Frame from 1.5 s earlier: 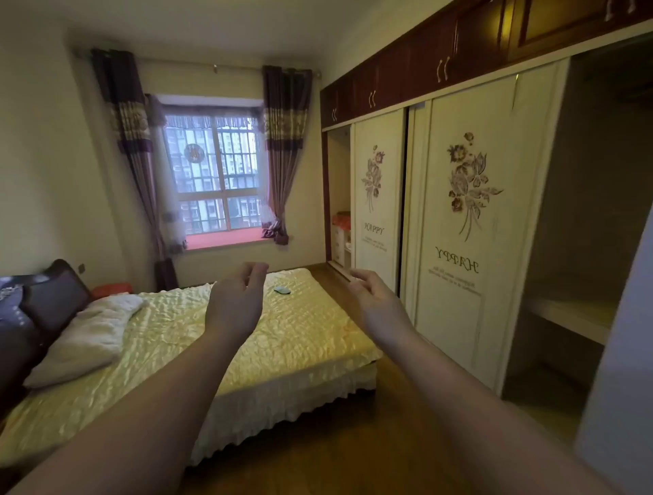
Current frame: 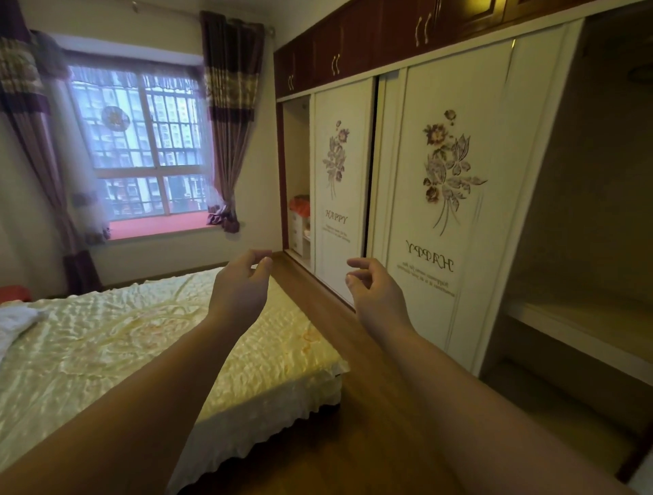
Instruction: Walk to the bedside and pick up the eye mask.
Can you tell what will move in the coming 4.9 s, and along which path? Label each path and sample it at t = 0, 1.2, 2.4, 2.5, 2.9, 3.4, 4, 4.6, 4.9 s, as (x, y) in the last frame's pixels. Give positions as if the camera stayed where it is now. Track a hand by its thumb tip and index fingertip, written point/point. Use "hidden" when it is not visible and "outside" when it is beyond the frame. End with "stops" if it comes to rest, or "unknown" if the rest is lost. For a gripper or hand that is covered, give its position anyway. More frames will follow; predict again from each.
left hand: (265, 256)/(272, 249) (342, 212)/(343, 215) (324, 198)/(323, 200) (318, 198)/(317, 200) (294, 194)/(291, 197) (265, 197)/(264, 199) (239, 214)/(237, 218) (223, 232)/(220, 236) (224, 241)/(221, 245)
right hand: (351, 272)/(348, 259) (385, 215)/(379, 215) (347, 194)/(344, 195) (339, 194)/(337, 194) (310, 190)/(309, 190) (275, 192)/(274, 192) (243, 206)/(239, 207) (225, 228)/(220, 229) (223, 234)/(219, 236)

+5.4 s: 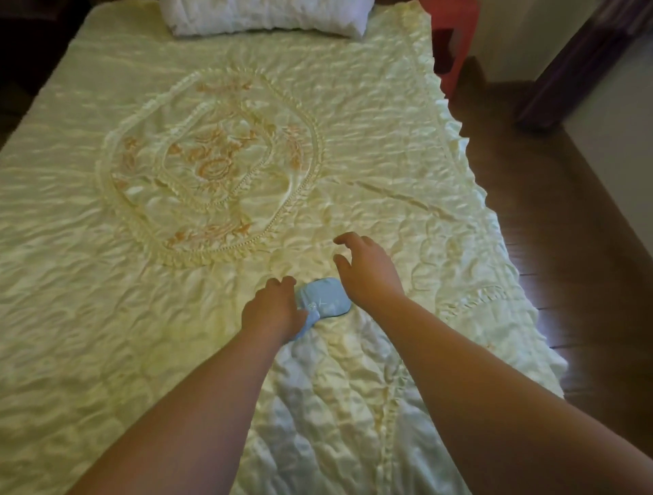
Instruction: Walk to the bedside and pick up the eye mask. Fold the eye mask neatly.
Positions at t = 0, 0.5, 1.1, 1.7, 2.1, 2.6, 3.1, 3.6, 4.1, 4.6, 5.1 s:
light blue eye mask with black lining: (317, 301) (318, 300) (315, 276) (307, 213) (336, 132) (335, 101) (354, 54) outside outside outside outside
left hand: (306, 304)/(291, 279) (315, 324)/(299, 282) (292, 275)/(299, 256) (285, 204)/(310, 205) (273, 115)/(286, 148) outside/(292, 45) outside/(298, 2) outside outside outside outside
right hand: (338, 251)/(337, 237) (333, 293)/(319, 269) (334, 259)/(325, 241) (347, 197)/(339, 187) (407, 54)/(402, 77) (440, 74)/(398, 106) (473, 2)/(418, 46) outside outside outside outside

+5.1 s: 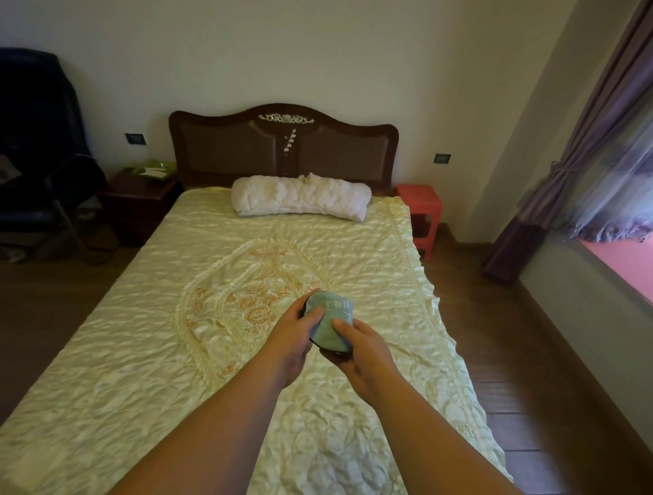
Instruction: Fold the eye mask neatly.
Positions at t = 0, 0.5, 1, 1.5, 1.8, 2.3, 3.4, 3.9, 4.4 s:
light blue eye mask with black lining: (330, 322) (252, 331) (174, 332) outside outside outside outside outside outside
left hand: (323, 310)/(325, 292) (237, 326)/(242, 317) (157, 329)/(159, 318) outside outside outside outside outside outside
right hand: (333, 324)/(329, 321) (261, 331)/(258, 311) (177, 326)/(178, 316) outside outside outside outside outside outside

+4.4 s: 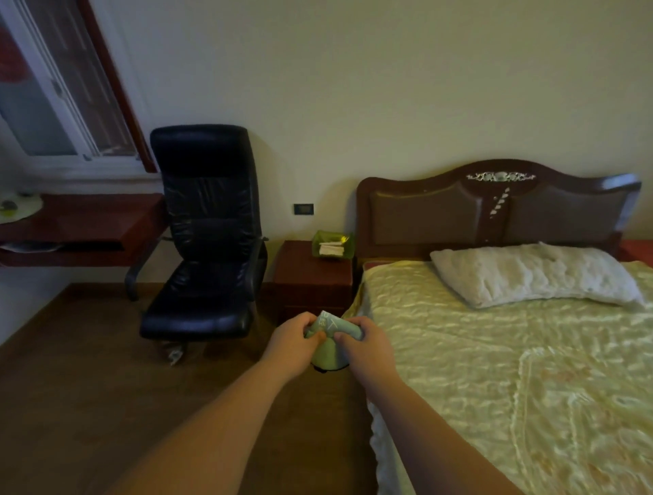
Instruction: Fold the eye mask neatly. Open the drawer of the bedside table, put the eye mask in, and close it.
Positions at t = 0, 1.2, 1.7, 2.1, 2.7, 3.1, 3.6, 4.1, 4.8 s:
light blue eye mask with black lining: (332, 340) (326, 220) (330, 242) (323, 262) (320, 273) (320, 272) (320, 273) (320, 274) (320, 315)
red-brown wooden nightstand drawer: (299, 313) (299, 313) (299, 313) (299, 313) (299, 313) (312, 314) (311, 316) (311, 325) (311, 325)
left hand: (324, 331)/(325, 326) (321, 217)/(321, 218) (305, 255)/(304, 260) (305, 288)/(303, 291) (312, 313)/(312, 316) (314, 311)/(316, 312) (314, 321)/(316, 320) (326, 336)/(326, 341) (314, 311)/(314, 306)
right hand: (336, 331)/(338, 325) (329, 216)/(328, 213) (336, 240)/(333, 236) (329, 259)/(327, 255) (323, 270)/(322, 268) (323, 270)/(323, 268) (324, 271)/(324, 269) (324, 272)/(323, 269) (325, 314)/(328, 310)

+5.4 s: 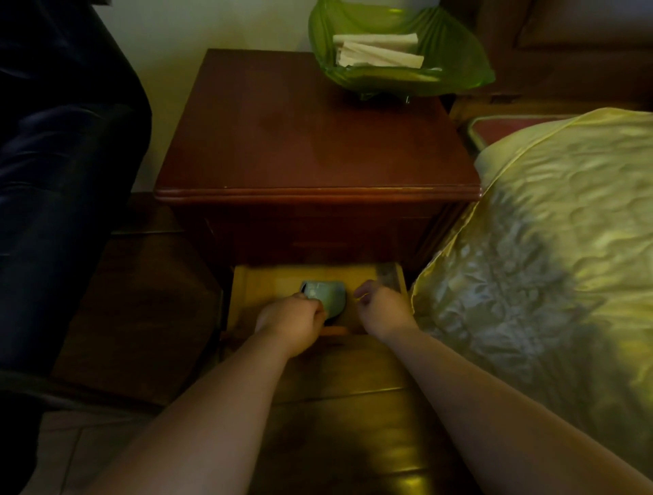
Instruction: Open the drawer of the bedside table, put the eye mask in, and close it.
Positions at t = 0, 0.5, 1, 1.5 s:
light blue eye mask with black lining: (324, 299) (325, 299) (323, 274) (323, 274)
red-brown wooden nightstand drawer: (325, 331) (325, 331) (321, 301) (321, 289)
left hand: (322, 310)/(319, 312) (321, 337)/(326, 299) (317, 311)/(294, 274) (283, 286)/(270, 286)
right hand: (360, 299)/(356, 294) (403, 314)/(412, 335) (416, 298)/(394, 302) (392, 281)/(381, 274)

